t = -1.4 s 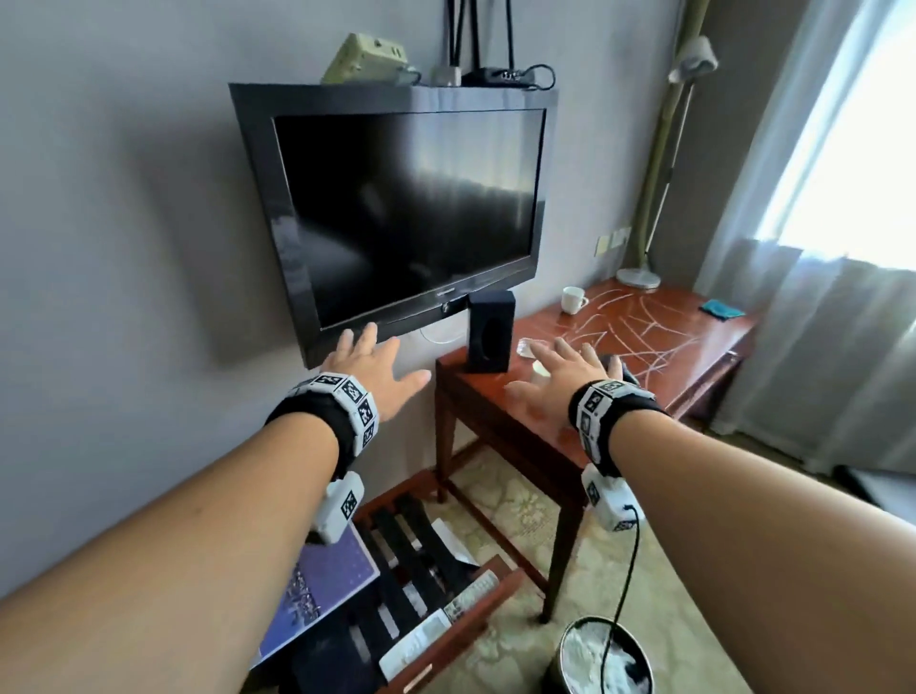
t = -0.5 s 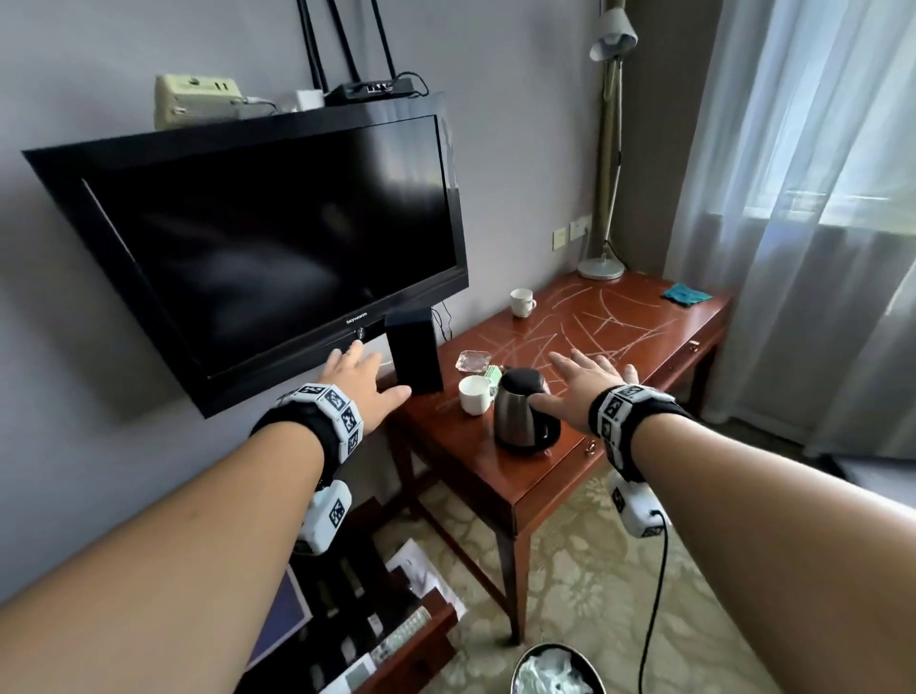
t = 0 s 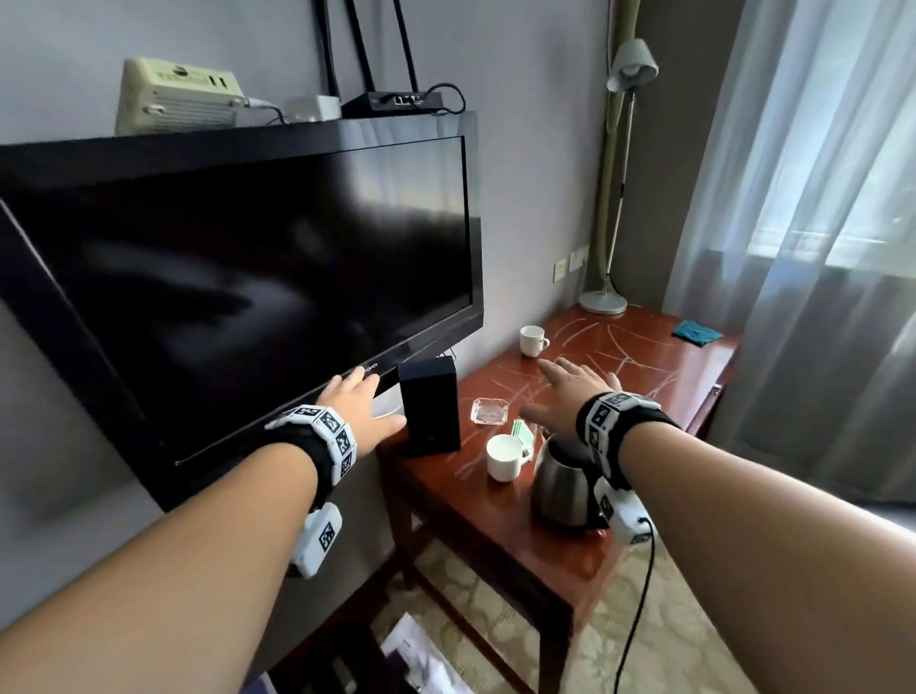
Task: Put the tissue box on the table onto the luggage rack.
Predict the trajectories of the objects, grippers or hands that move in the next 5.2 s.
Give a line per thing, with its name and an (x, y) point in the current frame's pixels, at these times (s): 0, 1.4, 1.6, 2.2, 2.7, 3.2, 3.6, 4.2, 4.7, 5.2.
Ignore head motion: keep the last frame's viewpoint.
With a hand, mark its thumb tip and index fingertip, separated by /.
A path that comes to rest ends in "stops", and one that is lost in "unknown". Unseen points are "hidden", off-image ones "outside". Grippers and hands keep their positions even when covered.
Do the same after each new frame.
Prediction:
dark navy tissue box: (429, 406) (428, 397) (435, 395) (434, 400) (442, 406) (385, 453) (346, 503) outside outside outside
left hand: (401, 413)/(371, 371) (425, 383)/(414, 359) (425, 387)/(424, 358) (419, 406)/(421, 369) (384, 410)/(366, 393) (332, 469)/(340, 494) (276, 526)/(287, 541) outside outside outside
right hand: (518, 405)/(539, 359) (436, 387)/(435, 357) (441, 386)/(440, 357) (443, 400)/(440, 368) (449, 390)/(471, 371) (426, 414)/(438, 436) (388, 476)/(396, 493) (212, 672)/(239, 676) outside (92, 682)/(158, 670)

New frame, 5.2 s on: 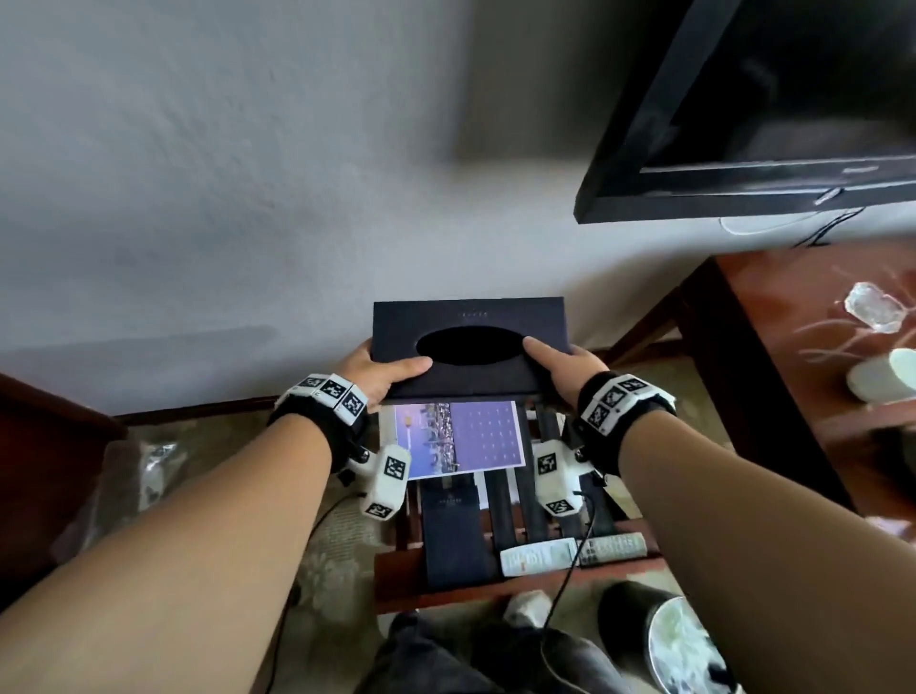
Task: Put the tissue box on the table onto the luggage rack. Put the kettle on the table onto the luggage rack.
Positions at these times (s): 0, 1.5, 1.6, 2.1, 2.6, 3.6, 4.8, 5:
dark navy tissue box: (469, 349) (445, 416) (445, 415) (462, 416) (462, 416) (462, 416) hidden hidden
left hand: (435, 366)/(416, 348) (403, 422)/(387, 409) (404, 420)/(389, 409) (426, 371)/(389, 355) (536, 291)/(491, 251) outside outside outside
right hand: (518, 339)/(530, 354) (490, 406)/(499, 419) (490, 407)/(498, 419) (512, 379)/(526, 384) (627, 319)/(649, 323) outside outside outside

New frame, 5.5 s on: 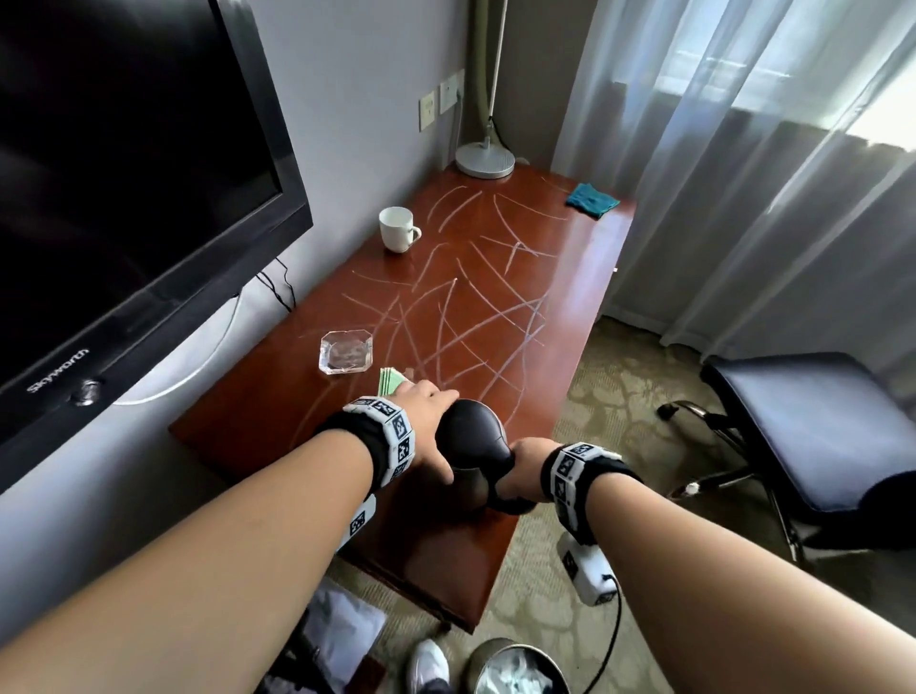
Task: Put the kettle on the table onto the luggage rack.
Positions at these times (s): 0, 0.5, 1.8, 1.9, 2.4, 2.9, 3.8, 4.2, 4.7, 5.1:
steel kettle with black lid: (469, 451) (479, 450) (566, 424) (573, 436) (450, 666) hidden outside outside outside outside
left hand: (453, 481)/(450, 393) (464, 485)/(453, 410) (636, 465)/(545, 383) (654, 489)/(554, 402) outside unknown
right hand: (507, 498)/(514, 496) (512, 483)/(518, 488) (646, 438)/(642, 411) (663, 456)/(659, 428) outside/(547, 656) unknown

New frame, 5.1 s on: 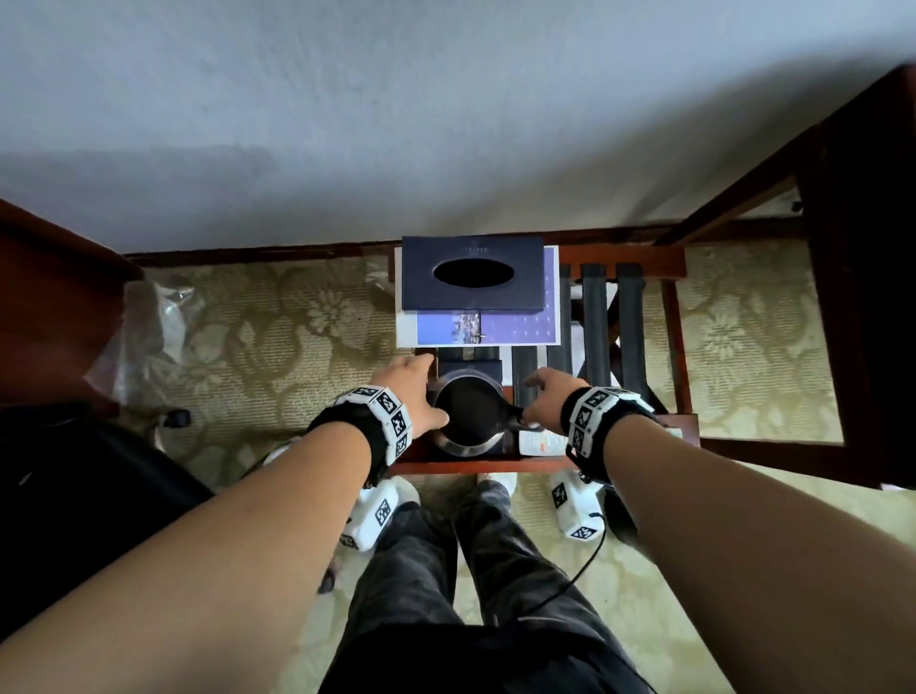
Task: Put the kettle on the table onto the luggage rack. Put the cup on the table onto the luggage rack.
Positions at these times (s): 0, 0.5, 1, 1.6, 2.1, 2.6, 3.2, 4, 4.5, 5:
left hand: (444, 414)/(426, 357) (607, 165)/(558, 23) outside outside unknown
right hand: (527, 417)/(528, 382) (716, 260)/(757, 202) outside outside outside outside outside outside outside outside

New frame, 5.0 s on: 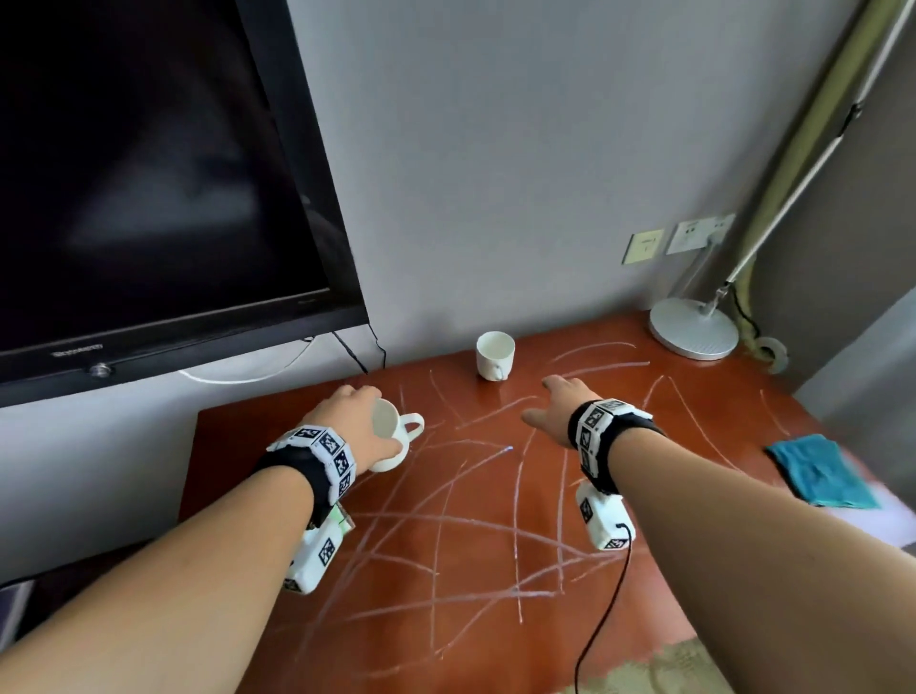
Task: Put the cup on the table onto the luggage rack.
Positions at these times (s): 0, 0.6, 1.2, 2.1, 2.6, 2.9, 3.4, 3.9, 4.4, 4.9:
white cup: (388, 434) (423, 439) (433, 455) (349, 435) (163, 564) outside outside outside outside outside
white cup: (495, 356) (495, 356) (486, 347) (479, 392) (420, 509) (287, 654) outside outside outside outside
left hand: (397, 445)/(378, 409) (441, 434)/(422, 401) (452, 449)/(425, 424) (362, 451)/(326, 424) (142, 645)/(87, 585) outside outside outside outside outside
right hand: (521, 412)/(546, 379) (476, 355)/(485, 318) (479, 367)/(480, 351) (465, 397)/(472, 359) (393, 520)/(409, 444) (251, 677)/(281, 563) outside outside outside outside

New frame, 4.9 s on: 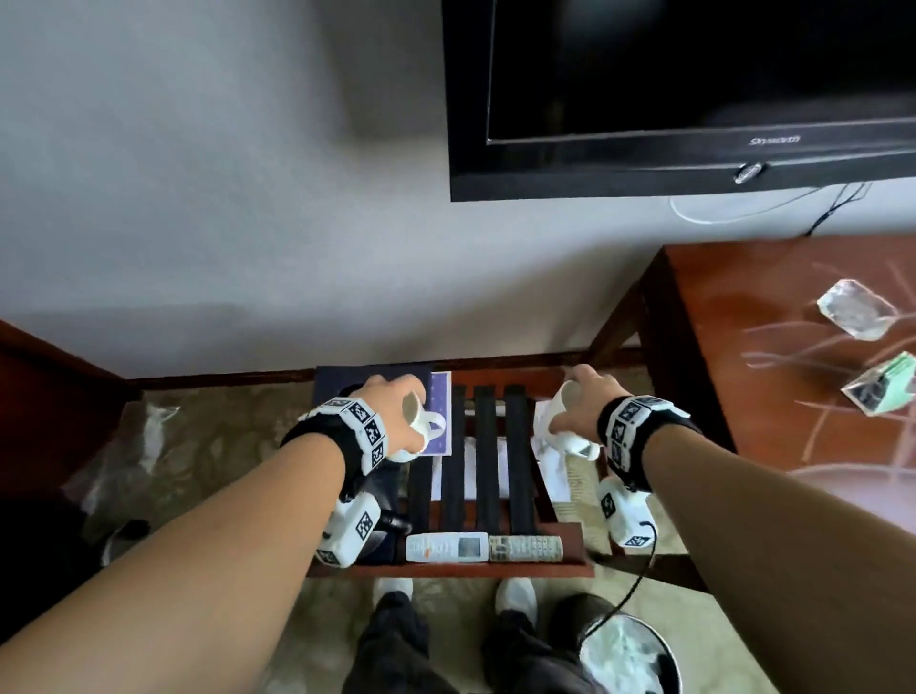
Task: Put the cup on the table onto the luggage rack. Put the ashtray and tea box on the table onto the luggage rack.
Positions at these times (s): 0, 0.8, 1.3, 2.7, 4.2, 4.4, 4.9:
white cup: (412, 426) (457, 483) (463, 406) (476, 372) (497, 422) (497, 422) hidden
white cup: (563, 421) (521, 496) (540, 427) (507, 369) (537, 405) (537, 405) hidden
left hand: (418, 448)/(421, 406) (460, 501)/(454, 462) (471, 426)/(453, 390) (478, 396)/(470, 346) outside outside outside
right hand: (545, 427)/(569, 380) (515, 516)/(533, 475) (537, 451)/(549, 404) (509, 393)/(514, 343) outside outside outside

